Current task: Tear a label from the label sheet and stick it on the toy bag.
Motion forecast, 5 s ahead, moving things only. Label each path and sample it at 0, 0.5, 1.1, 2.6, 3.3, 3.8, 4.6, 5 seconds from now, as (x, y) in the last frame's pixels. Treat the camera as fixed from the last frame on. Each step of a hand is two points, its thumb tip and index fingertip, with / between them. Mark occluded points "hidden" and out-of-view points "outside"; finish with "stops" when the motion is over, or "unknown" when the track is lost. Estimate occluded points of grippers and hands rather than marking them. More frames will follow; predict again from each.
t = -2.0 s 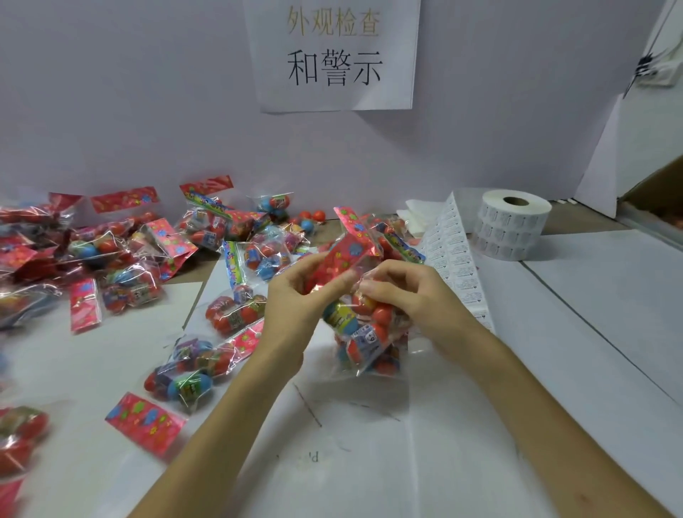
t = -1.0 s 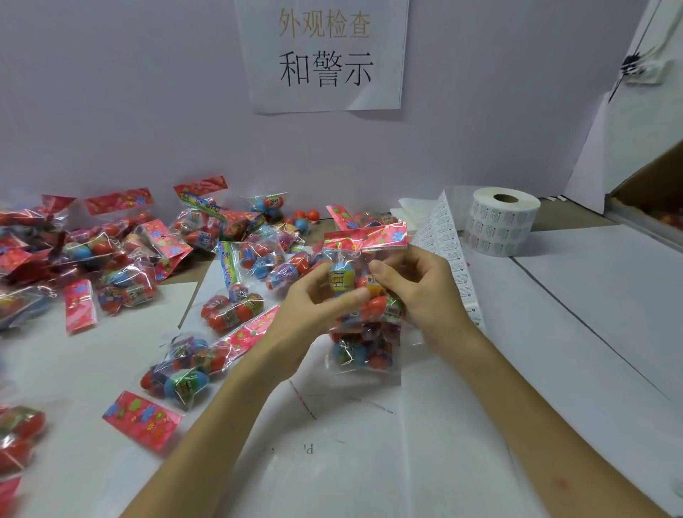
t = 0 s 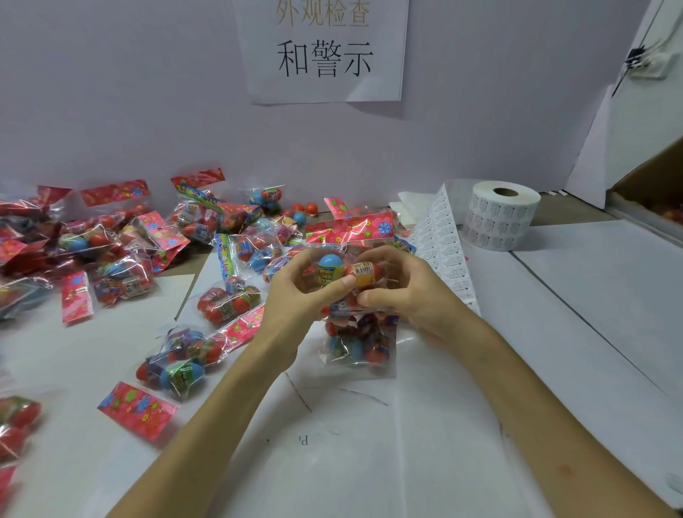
clear toy egg bag with red header: (350, 267) (345, 259) (336, 256) (361, 285) (381, 290) (309, 252) (295, 277) (295, 277)
long white label sheet strip: (450, 273) (450, 273) (450, 273) (450, 273) (450, 273) (441, 300) (431, 281) (409, 292)
left hand: (354, 281)/(339, 257) (342, 269)/(328, 249) (335, 264)/(311, 245) (341, 264)/(351, 269) (359, 290)/(374, 268) (296, 260)/(285, 254) (403, 300)/(408, 308) (389, 307)/(398, 291)
right hand: (354, 303)/(353, 263) (364, 254)/(351, 254) (366, 260)/(361, 252) (363, 273)/(365, 262) (391, 251)/(389, 224) (452, 263)/(451, 251) (446, 240)/(450, 213) (392, 281)/(394, 268)

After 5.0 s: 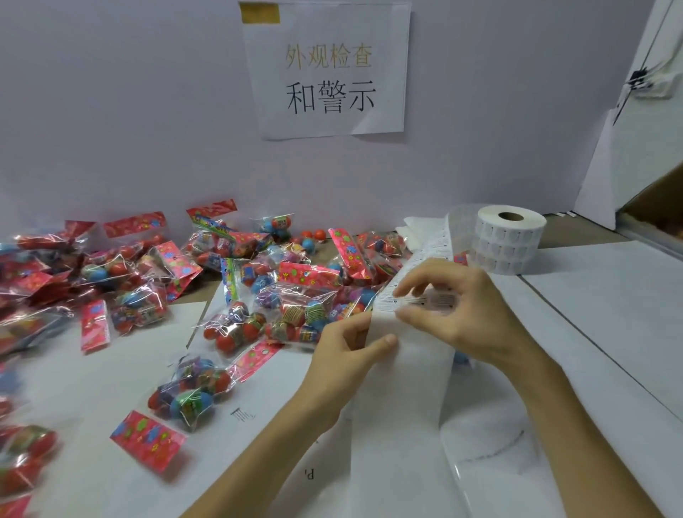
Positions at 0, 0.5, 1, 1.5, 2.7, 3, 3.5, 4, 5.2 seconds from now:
clear toy egg bag with red header: (301, 305) (301, 305) (301, 305) (301, 305) (289, 287) (272, 268) (286, 275) (295, 272) (308, 277)
long white label sheet strip: (408, 326) (413, 332) (419, 322) (451, 293) stops
small white label: hidden (388, 318) (419, 270) (370, 271) (372, 281) (372, 283) (372, 294) (362, 305) (352, 303)
left hand: (393, 336)/(402, 320) (393, 343)/(407, 322) (399, 347)/(392, 302) (364, 296)/(373, 279) (290, 293)/(271, 293) (266, 267)/(281, 273) (304, 284)/(309, 279) (315, 284)/(321, 279) (339, 294)/(337, 282)
right hand: (395, 311)/(396, 297) (391, 327)/(393, 315) (431, 267)/(430, 271) (363, 299)/(373, 263) (385, 289)/(377, 285) (375, 289)/(380, 288) (375, 291)/(380, 287) (367, 300)/(373, 272) (353, 300)/(370, 263)

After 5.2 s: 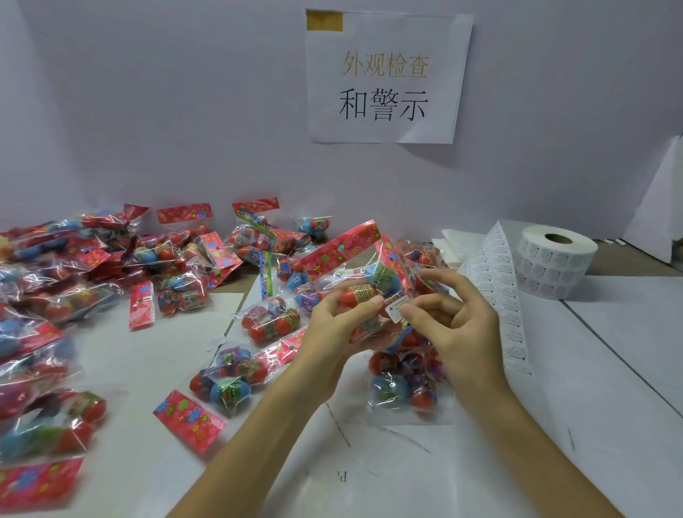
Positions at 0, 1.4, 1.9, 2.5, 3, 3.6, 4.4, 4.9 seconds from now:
clear toy egg bag with red header: (354, 280) (368, 274) (382, 283) (382, 283) (386, 288) (379, 289) stops
small white label: (398, 310) (400, 305) hidden hidden (410, 320) (401, 319) stops
left hand: (384, 300)/(380, 287) (399, 313)/(380, 288) (405, 314)/(395, 298) (410, 320)/(396, 298) (409, 334)/(398, 301) (394, 310)/(391, 300) stops
right hand: (401, 307)/(418, 272) (398, 303)/(422, 293) (404, 299)/(408, 301) (402, 305)/(407, 305) (413, 302)/(409, 307) (409, 308)/(404, 300) stops

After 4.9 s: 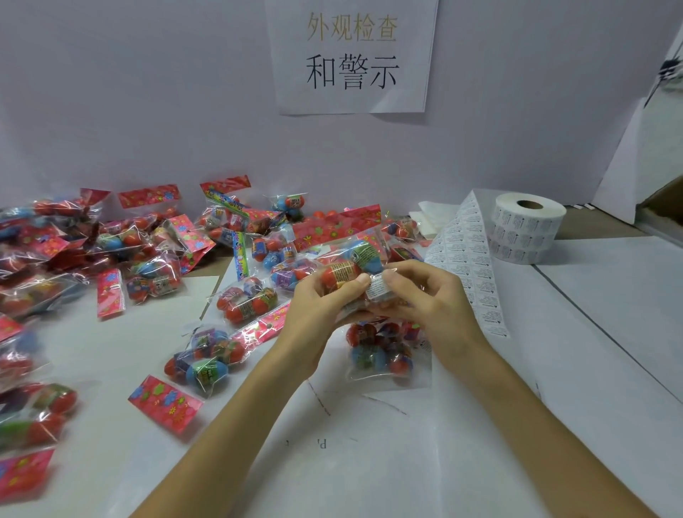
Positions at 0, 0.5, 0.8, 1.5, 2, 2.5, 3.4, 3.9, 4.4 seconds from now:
clear toy egg bag with red header: (348, 261) (353, 268) (351, 264) (388, 292) (389, 288) (396, 289) (402, 264) (570, 191) hidden
small white label: (379, 287) (383, 299) (381, 290) (399, 335) (400, 331) (404, 326) hidden hidden hidden
left hand: (368, 278)/(366, 274) (374, 287)/(368, 276) (369, 282)/(363, 275) (394, 322)/(389, 299) (397, 328)/(390, 300) (396, 332)/(393, 297) (374, 280)/(383, 256) unknown
right hand: (381, 276)/(377, 272) (384, 282)/(379, 284) (386, 273)/(379, 271) (391, 276)/(392, 276) (394, 274)/(397, 272) (400, 270)/(401, 270) (445, 224)/(408, 258) (605, 194)/(624, 169) (537, 210)/(529, 202)

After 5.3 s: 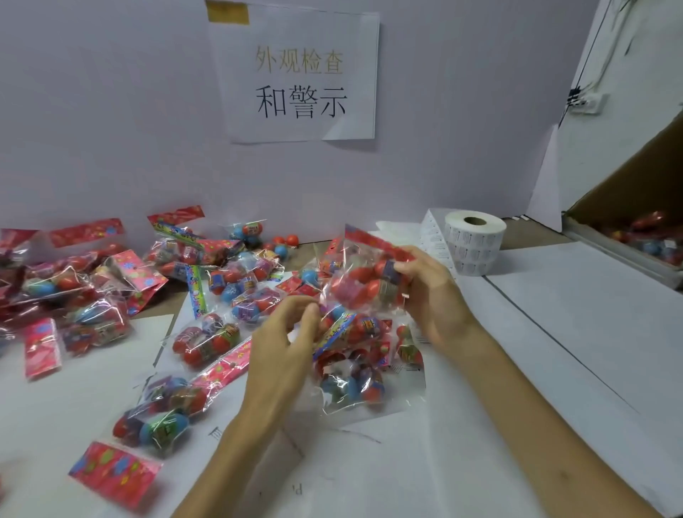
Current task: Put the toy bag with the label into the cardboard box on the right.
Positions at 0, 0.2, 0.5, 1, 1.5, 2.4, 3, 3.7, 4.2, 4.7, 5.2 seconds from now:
clear toy egg bag with red header: (368, 272) (360, 294) (355, 312) (360, 311) (358, 325) (335, 305) (336, 313) (353, 329) (333, 319) (280, 312) (285, 342)
long white label sheet strip: (440, 251) (440, 251) (440, 251) (440, 251) (440, 251) (440, 251) (440, 251) (440, 251) (440, 251) (446, 340) (414, 325)
left hand: (316, 304)/(326, 304) (323, 297)/(332, 297) (337, 321)/(334, 305) (343, 323)/(339, 305) (359, 329)/(347, 310) (345, 327)/(329, 296) (352, 350)/(335, 313) (367, 340)/(356, 325) (327, 307)/(323, 302) (298, 309)/(242, 279) (377, 321)/(354, 307)
right hand: (392, 272)/(378, 263) (380, 284)/(365, 273) (364, 288)/(359, 275) (365, 290)/(361, 281) (359, 302)/(364, 284) (356, 309)/(355, 285) (352, 308)/(346, 288) (355, 310)/(361, 285) (395, 267)/(390, 257) (455, 293)/(453, 269) (435, 283)/(432, 249)

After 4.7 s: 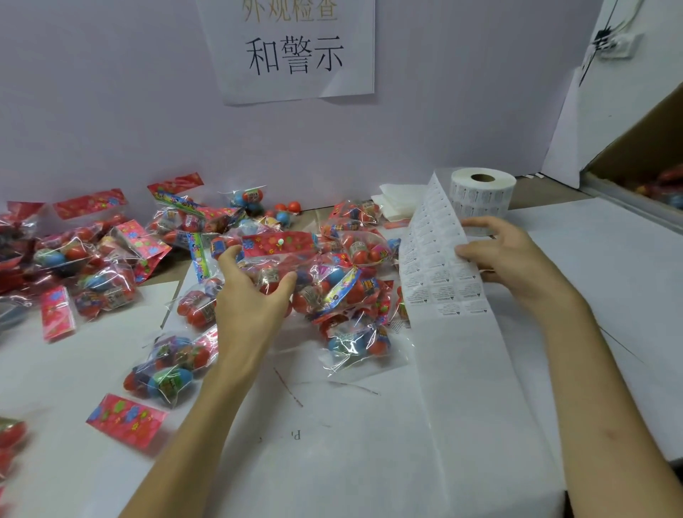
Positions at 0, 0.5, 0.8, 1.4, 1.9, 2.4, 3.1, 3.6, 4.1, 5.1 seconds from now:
clear toy egg bag with red header: (273, 269) (271, 292) stops
long white label sheet strip: (446, 297) (413, 279) (395, 290) (384, 306) (392, 302) (396, 294) (382, 309) stops
small white label: hidden hidden hidden hidden (384, 269) (408, 257) (358, 284) (352, 250) (363, 266) (346, 264)
left hand: (295, 269)/(238, 241) (370, 275)/(350, 265) (387, 322)/(370, 279) (378, 313)/(386, 293) (371, 318)/(386, 287) (378, 322)/(377, 280) (358, 270)/(366, 286) (338, 253)/(358, 248) (340, 255)/(334, 232) (335, 265)/(339, 261)
right hand: (457, 250)/(455, 225) (433, 238)/(431, 204) (418, 249)/(422, 209) (379, 305)/(383, 278) (382, 290)/(390, 278) (409, 243)/(414, 244) (356, 285)/(363, 235) (358, 258)/(360, 249) (371, 268)/(378, 272) (353, 264)/(355, 262)

